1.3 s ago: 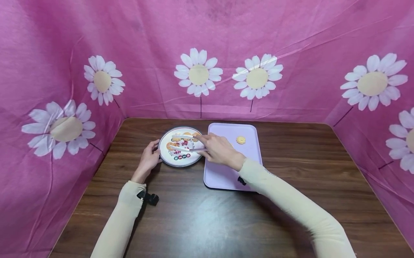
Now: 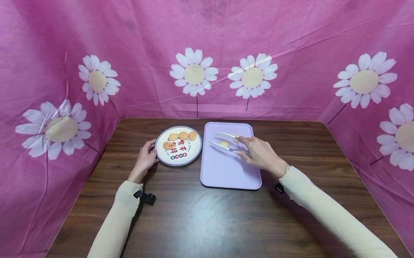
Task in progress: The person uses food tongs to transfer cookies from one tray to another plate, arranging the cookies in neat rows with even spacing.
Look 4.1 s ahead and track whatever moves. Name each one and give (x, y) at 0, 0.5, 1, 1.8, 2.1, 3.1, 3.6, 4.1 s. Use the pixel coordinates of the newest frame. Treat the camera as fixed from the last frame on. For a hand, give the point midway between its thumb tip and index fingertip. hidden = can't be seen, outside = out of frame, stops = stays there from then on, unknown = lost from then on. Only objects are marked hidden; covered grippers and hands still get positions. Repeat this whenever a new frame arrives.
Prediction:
white-tipped metal food tongs: (232, 143) (236, 146) (239, 148) (241, 150) (241, 151) (227, 143) (211, 146) (202, 148)
round pale yellow cookie: (224, 144) (224, 144) (224, 144) (224, 144) (224, 144) (210, 137) (195, 143) (187, 147)
right hand: (242, 146) (247, 148) (250, 152) (252, 154) (252, 154) (237, 147) (221, 149) (212, 152)

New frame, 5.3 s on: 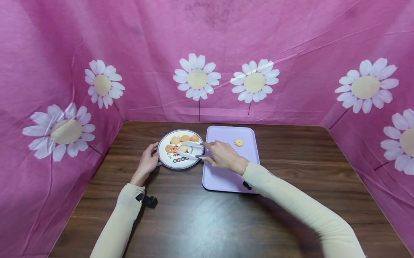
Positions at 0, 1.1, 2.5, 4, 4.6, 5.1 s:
white-tipped metal food tongs: (196, 150) (216, 142) (251, 148) (253, 148) (247, 147) (235, 145)
round yellow patterned cookie: (239, 143) (239, 143) (239, 143) (240, 142) (233, 140) (220, 138)
right hand: (206, 153) (225, 145) (264, 151) (266, 153) (259, 150) (246, 148)

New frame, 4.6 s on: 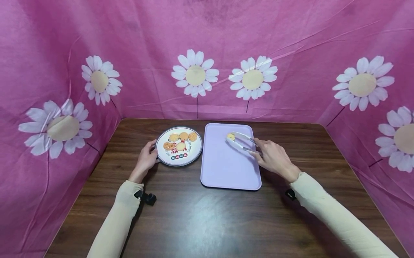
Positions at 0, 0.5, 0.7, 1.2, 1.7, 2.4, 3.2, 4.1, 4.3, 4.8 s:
white-tipped metal food tongs: (245, 144) (233, 142) (229, 142) (217, 144) (210, 146) (206, 147) (204, 147) (213, 138) (223, 137) (253, 140)
round yellow patterned cookie: (231, 137) (219, 135) (214, 135) (201, 140) (195, 145) (192, 146) stops
right hand: (257, 147) (244, 145) (239, 145) (227, 148) (221, 150) (217, 151) (218, 151) (224, 142) (234, 140) (264, 144)

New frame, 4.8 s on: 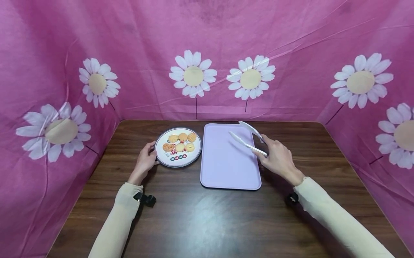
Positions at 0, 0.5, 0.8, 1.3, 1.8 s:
white-tipped metal food tongs: (252, 140) (272, 147) (278, 149) stops
right hand: (263, 144) (285, 151) (290, 154) stops

